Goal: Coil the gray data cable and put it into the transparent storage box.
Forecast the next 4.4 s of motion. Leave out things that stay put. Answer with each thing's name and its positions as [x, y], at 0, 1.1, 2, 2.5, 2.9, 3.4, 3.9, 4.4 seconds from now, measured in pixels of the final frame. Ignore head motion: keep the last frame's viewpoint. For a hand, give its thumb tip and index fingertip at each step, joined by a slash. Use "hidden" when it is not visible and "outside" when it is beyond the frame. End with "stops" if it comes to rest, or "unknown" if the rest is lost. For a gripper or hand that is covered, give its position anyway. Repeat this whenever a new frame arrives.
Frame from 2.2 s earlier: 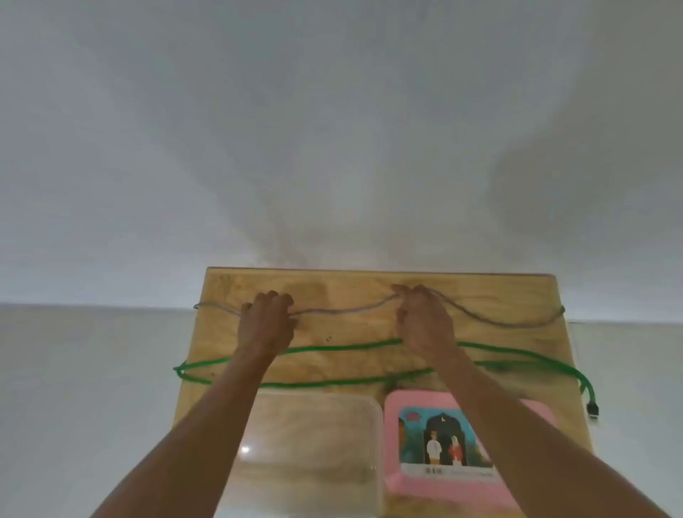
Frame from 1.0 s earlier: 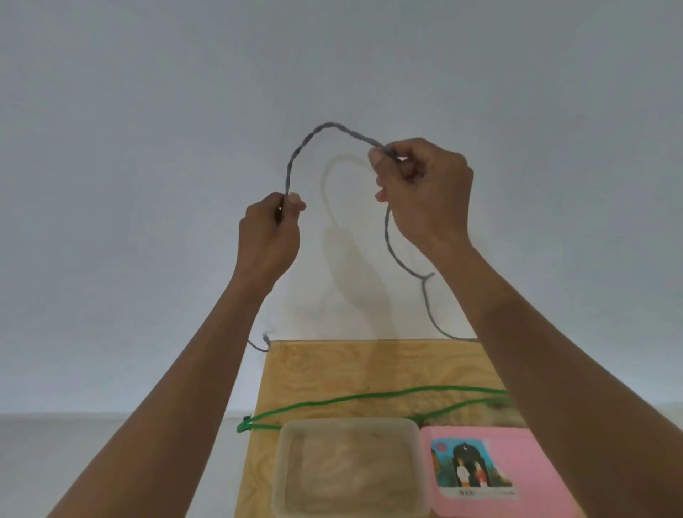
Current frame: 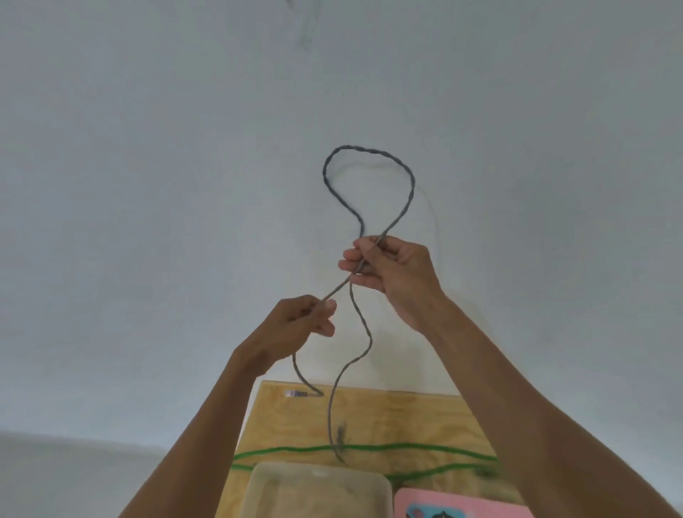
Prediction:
gray data cable: [368, 151] [358, 354] [358, 358] [391, 358] [412, 319] [334, 275] [354, 262] [341, 217]
left hand: [335, 298]/[335, 318] [359, 267]/[351, 314] [364, 248]/[381, 253] [331, 232]/[340, 240] [341, 237]/[366, 279] [336, 219]/[349, 230] [359, 219]/[380, 260] [357, 220]/[363, 237]
right hand: [361, 244]/[352, 248] [362, 294]/[352, 307] [357, 281]/[340, 295] [334, 283]/[334, 291] [349, 239]/[352, 236] [340, 282]/[334, 292] [362, 223]/[364, 228] [342, 274]/[343, 285]

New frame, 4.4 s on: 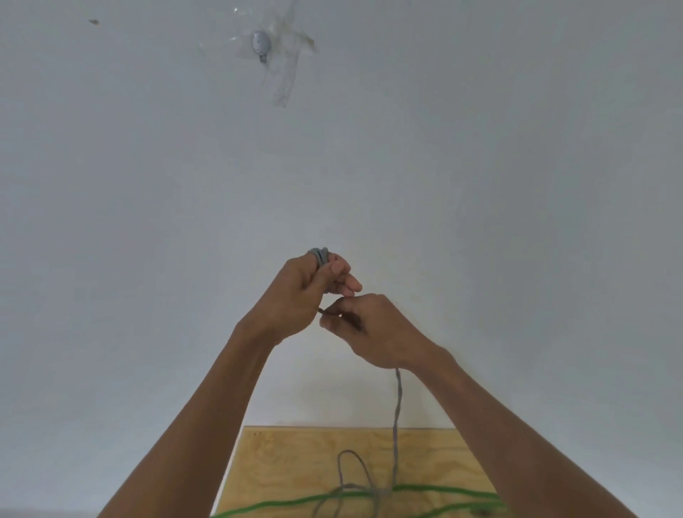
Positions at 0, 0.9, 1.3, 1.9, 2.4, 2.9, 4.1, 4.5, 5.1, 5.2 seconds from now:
gray data cable: [321, 260] [324, 260] [336, 301] [348, 282] [316, 279] [336, 278] [319, 260] [346, 318] [328, 290] [328, 275]
left hand: [336, 262]/[343, 277] [339, 256]/[346, 278] [335, 259]/[357, 309] [361, 260]/[379, 273] [332, 276]/[341, 305] [350, 253]/[364, 274] [340, 259]/[346, 279] [344, 283]/[347, 338] [306, 246]/[337, 317] [301, 232]/[337, 298]
right hand: [324, 316]/[326, 326] [332, 309]/[328, 328] [343, 272]/[352, 285] [354, 291]/[348, 305] [339, 303]/[344, 316] [337, 303]/[340, 328] [332, 322]/[325, 327] [345, 287]/[352, 288] [344, 274]/[338, 278] [340, 282]/[325, 284]

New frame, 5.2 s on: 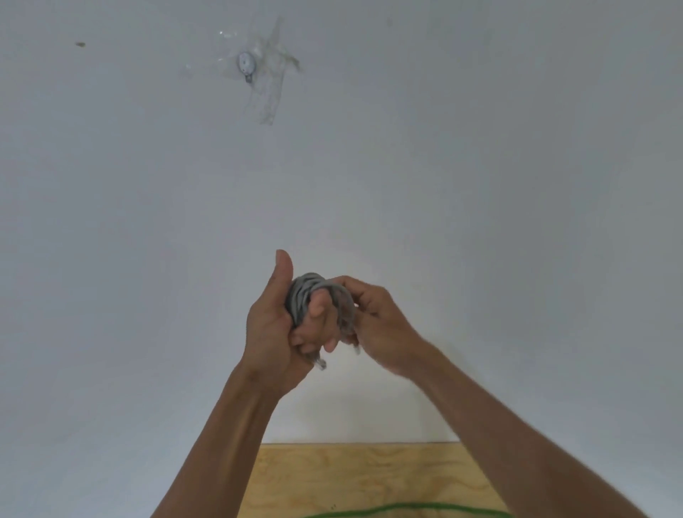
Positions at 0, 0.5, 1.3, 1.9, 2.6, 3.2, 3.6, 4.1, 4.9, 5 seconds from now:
gray data cable: [314, 294] [311, 298] [318, 296] [315, 312] [315, 313] [305, 316] [290, 324] [293, 343] [310, 379] [311, 381]
left hand: [284, 251]/[321, 319] [311, 264]/[303, 324] [278, 261]/[304, 306] [269, 268]/[286, 322] [272, 265]/[283, 316] [273, 268]/[279, 312] [262, 274]/[260, 330] [267, 292]/[265, 350] [295, 329]/[284, 373] [299, 331]/[288, 375]
right hand: [328, 299]/[312, 301] [327, 292]/[309, 289] [315, 287]/[306, 274] [329, 292]/[310, 287] [317, 298]/[302, 298] [297, 345]/[301, 286] [298, 338]/[289, 334] [291, 366]/[312, 357] [305, 389]/[299, 369] [308, 396]/[300, 367]

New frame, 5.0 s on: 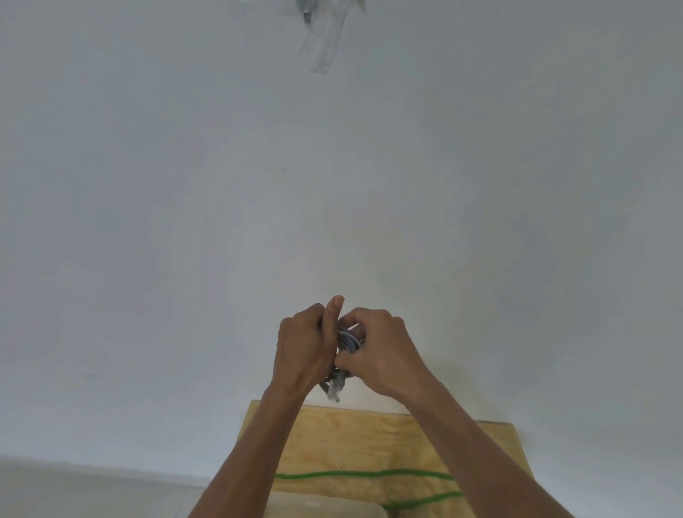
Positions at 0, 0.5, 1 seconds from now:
gray data cable: [345, 346] [331, 372] [285, 460]
left hand: [336, 295]/[320, 338] [315, 314]/[307, 363] [278, 423]/[286, 448]
right hand: [342, 359]/[334, 331] [339, 369]/[324, 351] [300, 452]/[291, 435]

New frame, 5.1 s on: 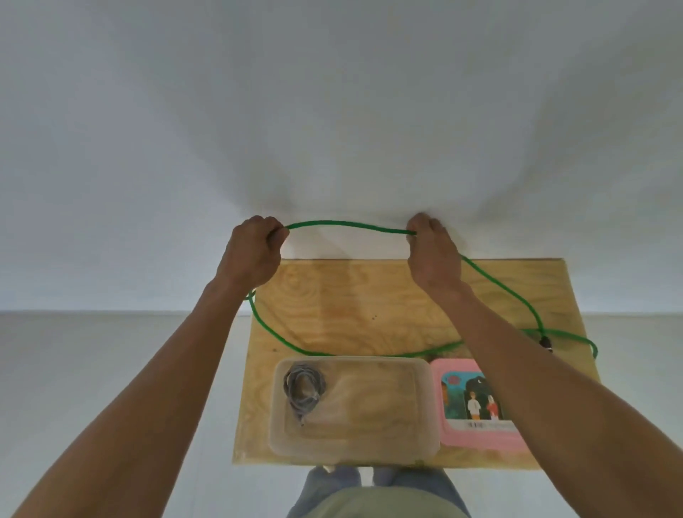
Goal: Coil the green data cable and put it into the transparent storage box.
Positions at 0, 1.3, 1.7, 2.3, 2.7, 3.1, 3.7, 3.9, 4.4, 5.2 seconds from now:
green data cable: [347, 224] hidden hidden outside outside outside hidden hidden hidden hidden
left hand: [280, 232]/[280, 239] [364, 170]/[389, 227] [579, 147]/[547, 219] unknown
right hand: [421, 239]/[413, 231] [399, 73]/[384, 69] outside [622, 37]/[601, 5] outside/[571, 89] [659, 29]/outside outside [616, 41]/[578, 47] outside [611, 100]/[572, 127]

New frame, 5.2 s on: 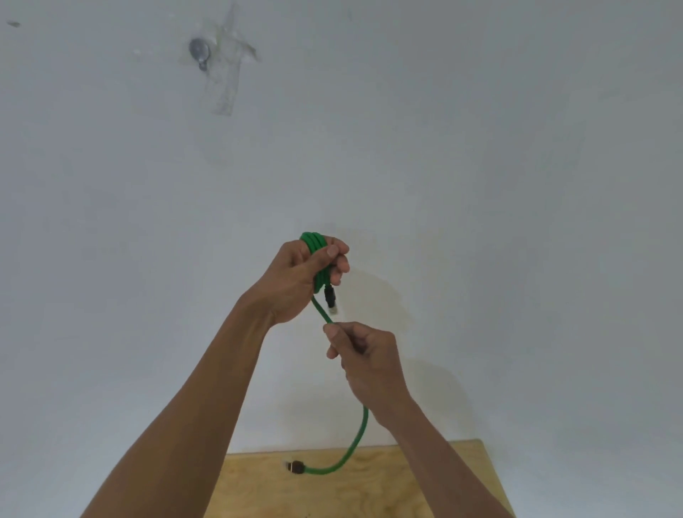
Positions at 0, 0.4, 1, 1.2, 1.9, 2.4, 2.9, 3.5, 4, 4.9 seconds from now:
green data cable: [318, 267] [328, 309] [342, 298] [324, 289] [329, 334] [333, 321] [326, 331] [321, 329] [321, 340] [311, 373]
left hand: [334, 249]/[345, 256] [332, 269]/[353, 320] [358, 274]/[365, 295] [340, 265]/[346, 284] [328, 278]/[344, 346] [316, 265]/[338, 322] [297, 291]/[310, 332] [301, 289]/[310, 323] [310, 300]/[318, 336] [320, 338]/[321, 352]
right hand: [330, 326]/[323, 336] [340, 288]/[342, 278] [339, 346]/[335, 358] [333, 347]/[321, 352] [333, 312]/[346, 317] [324, 289]/[336, 299] [330, 295]/[327, 305] [317, 328]/[341, 311] [318, 332]/[323, 331] [315, 361]/[325, 373]

